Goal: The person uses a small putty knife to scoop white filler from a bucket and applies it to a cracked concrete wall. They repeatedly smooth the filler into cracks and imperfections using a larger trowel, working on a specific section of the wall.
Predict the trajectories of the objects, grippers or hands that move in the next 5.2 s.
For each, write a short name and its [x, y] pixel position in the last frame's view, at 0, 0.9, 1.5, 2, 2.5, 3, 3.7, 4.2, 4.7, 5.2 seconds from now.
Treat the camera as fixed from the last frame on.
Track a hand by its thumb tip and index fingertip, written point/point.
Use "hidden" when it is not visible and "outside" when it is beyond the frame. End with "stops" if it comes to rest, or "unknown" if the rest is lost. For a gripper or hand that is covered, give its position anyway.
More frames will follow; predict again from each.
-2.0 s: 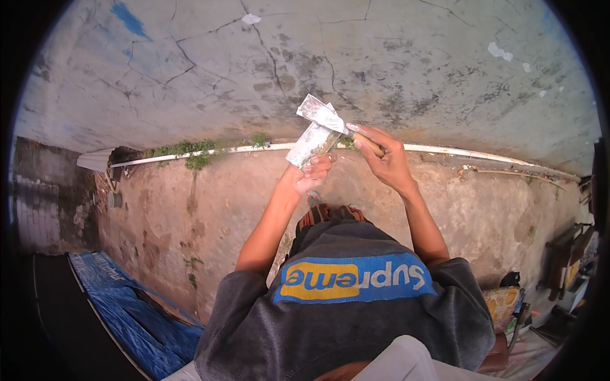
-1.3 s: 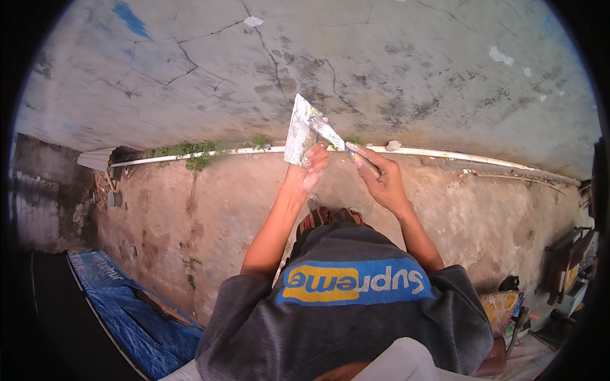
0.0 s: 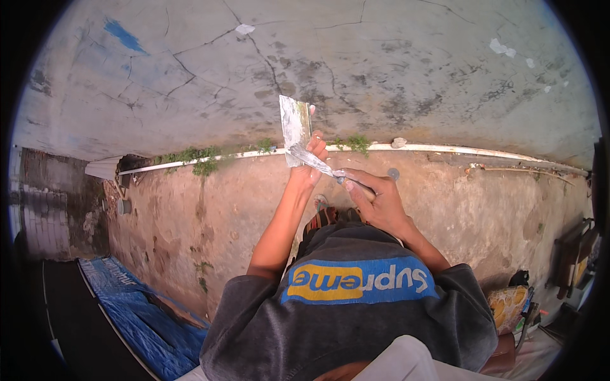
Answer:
small putty knife with wooden handle: [330, 170] [335, 148] [349, 130] [337, 128] [334, 137] [386, 127] [356, 117] [363, 137] [392, 128] [336, 134]
wide rectangular scraper trowel: [296, 128] [302, 143] [306, 143] [310, 145] [310, 146] [313, 130] [338, 134] [324, 126] [313, 117] [321, 138]
left hand: [310, 131]/[310, 111] [302, 136]/[317, 120] [314, 139]/[327, 124] [316, 137]/[330, 122] [317, 136]/[333, 120] [300, 125]/[305, 127] [334, 123]/[338, 126] [317, 121]/[321, 120] [304, 116]/[312, 116] [314, 129]/[318, 130]
right hand: [349, 185]/[342, 171] [354, 165]/[348, 149] [366, 148]/[362, 133] [354, 147]/[352, 133] [351, 157]/[348, 143] [409, 142]/[385, 132] [368, 137]/[364, 122] [374, 154]/[368, 140] [402, 148]/[390, 126] [356, 152]/[347, 137]

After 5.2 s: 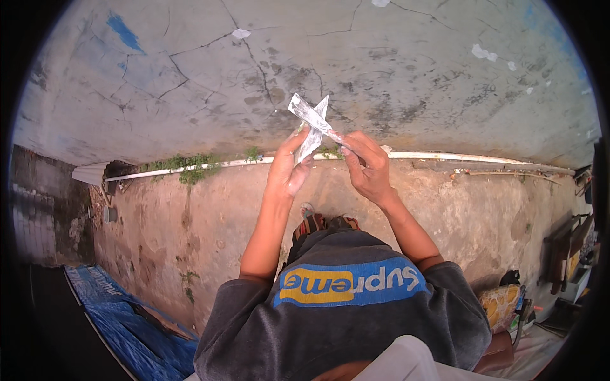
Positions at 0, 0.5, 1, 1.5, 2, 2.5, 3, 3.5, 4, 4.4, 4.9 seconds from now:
small putty knife with wooden handle: [327, 130] [361, 153] [323, 152] [360, 183] [342, 160] [341, 153] [378, 145] [364, 158] [341, 187] [364, 156] [381, 72]
wide rectangular scraper trowel: [312, 136] [299, 135] [307, 147] [290, 139] [298, 138] [306, 137] [310, 152] [308, 156] [307, 158] [306, 152] [281, 125]
left hand: [305, 128]/[308, 129] [294, 131]/[296, 130] [299, 146]/[302, 131] [284, 135]/[286, 124] [294, 134]/[298, 127] [300, 130]/[304, 129] [309, 146]/[298, 124] [308, 150]/[298, 133] [304, 153]/[304, 148] [304, 147]/[300, 135] [277, 130]/[259, 116]
right hand: [346, 148]/[337, 134] [379, 167]/[364, 161] [347, 148]/[343, 170] [378, 175]/[372, 191] [362, 161]/[349, 171] [355, 168]/[350, 157] [391, 158]/[387, 144] [376, 162]/[369, 156] [359, 182]/[346, 184] [380, 156]/[367, 156] [400, 80]/[381, 74]

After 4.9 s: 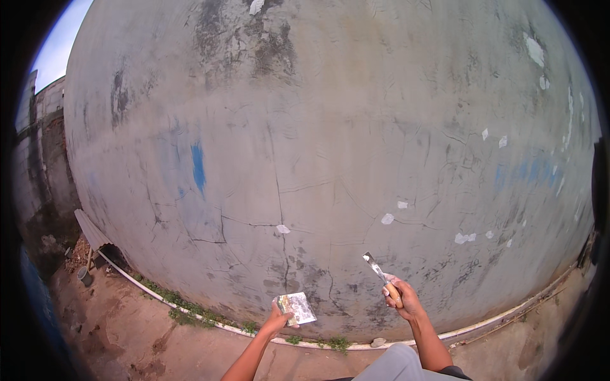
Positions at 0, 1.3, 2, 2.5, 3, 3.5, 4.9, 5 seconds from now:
small putty knife with wooden handle: [382, 276] [317, 288] [337, 192] [313, 27] outside outside [254, 161] [241, 181]
wide rectangular scraper trowel: [295, 310] [305, 293] [268, 265] [250, 173] [247, 160] [249, 160] [250, 166] [249, 169]
left hand: [292, 313]/[279, 298] [322, 307]/[318, 305] [282, 277]/[261, 261] [270, 184]/[250, 174] [268, 166]/[244, 161] [269, 166]/[248, 161] [253, 177]/[255, 163] [248, 188]/[256, 177]
right hand: [395, 281]/[382, 278] [322, 299]/[322, 291] [343, 204]/[340, 190] [324, 39]/[315, 25] outside outside [262, 165]/[263, 148] [253, 185]/[251, 167]

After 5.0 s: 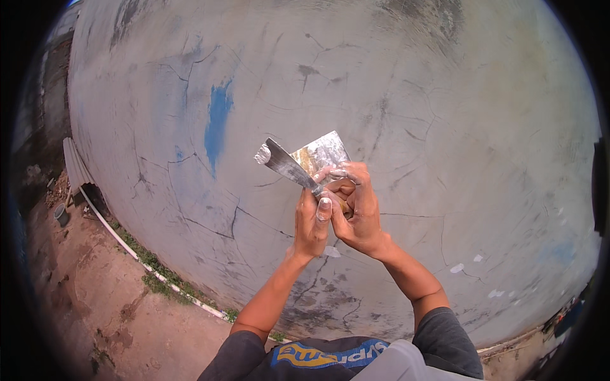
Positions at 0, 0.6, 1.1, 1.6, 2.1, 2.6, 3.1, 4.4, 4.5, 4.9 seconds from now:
small putty knife with wooden handle: [307, 182] [284, 200] [259, 225] [244, 181] [300, 120] [297, 130] [296, 135] [312, 139] [312, 139] [309, 131]
wide rectangular scraper trowel: [320, 160] [293, 177] [326, 174] [429, 41] hidden hidden hidden hidden hidden outside
left hand: [318, 199]/[325, 174] [273, 198]/[299, 194] [248, 216]/[276, 244] [248, 187]/[257, 185] [312, 131]/[307, 124] [311, 141]/[299, 131] [308, 142]/[291, 132] [323, 149]/[316, 141] [323, 149]/[317, 140] [317, 144]/[314, 137]
right hand: [328, 196]/[338, 164] [304, 246]/[303, 202] [336, 192]/[333, 168] [437, 58]/[433, 33] unknown

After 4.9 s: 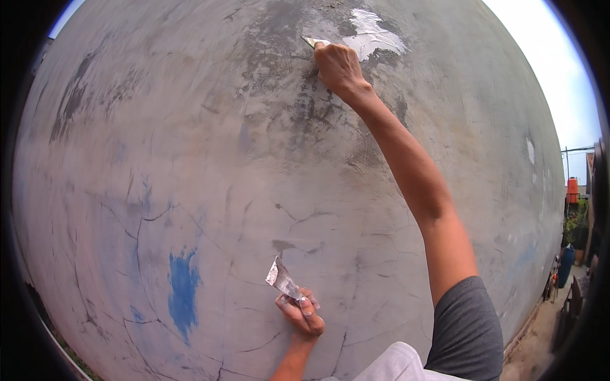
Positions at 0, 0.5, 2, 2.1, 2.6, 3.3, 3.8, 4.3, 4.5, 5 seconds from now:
small putty knife with wooden handle: [291, 290] [292, 299] [284, 307] [285, 308] [280, 302] [284, 308] [279, 306] [267, 309] stops
wide rectangular scraper trowel: [316, 43] [411, 16] [361, 32] [359, 33] [360, 46] [372, 23] [411, 31] [395, 32] [389, 33] [378, 41]
left hand: [304, 301]/[295, 293] [304, 307]/[293, 300] [300, 312]/[279, 301] [301, 314]/[278, 302] [296, 310]/[279, 295] [298, 313]/[270, 302] [294, 313]/[269, 300] [281, 314]/[254, 301] stops
right hand: [329, 56]/[329, 51] [406, 26]/[409, 24] [371, 14]/[361, 5] [359, 16]/[354, 5] [373, 41]/[362, 33] [377, 26]/[376, 26] [407, 23]/[405, 21] [398, 30]/[395, 21] [392, 32]/[381, 19] [389, 42]/[380, 32]

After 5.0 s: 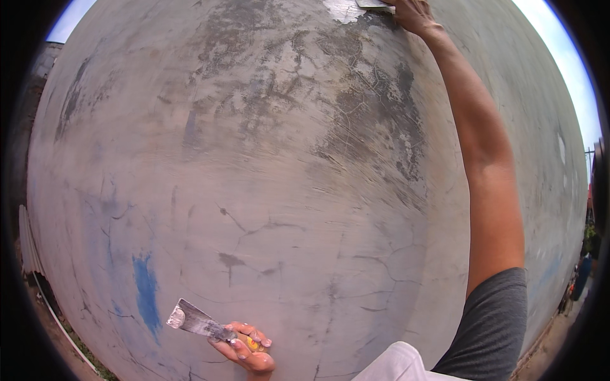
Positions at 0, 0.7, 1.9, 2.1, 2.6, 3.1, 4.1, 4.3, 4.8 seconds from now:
small putty knife with wooden handle: [217, 331] [228, 326] [228, 327] [223, 317] [223, 321] [235, 318] [169, 283] [178, 300] [177, 321]
wide rectangular scraper trowel: [376, 6] [418, 4] [469, 24] [450, 50] [277, 249] [289, 273] outside outside outside
left hand: [230, 340]/[211, 319] [239, 337]/[228, 319] [241, 339]/[229, 314] [235, 331]/[239, 314] [294, 329]/[252, 311] [286, 321]/[262, 315] [180, 297]/[178, 272] [187, 314]/[183, 287] [188, 331]/[198, 316]
right hand: [389, 6]/outside [435, 6]/outside outside [456, 16]/[453, 25] [322, 224]/[315, 217] [295, 310]/[282, 303] outside outside outside

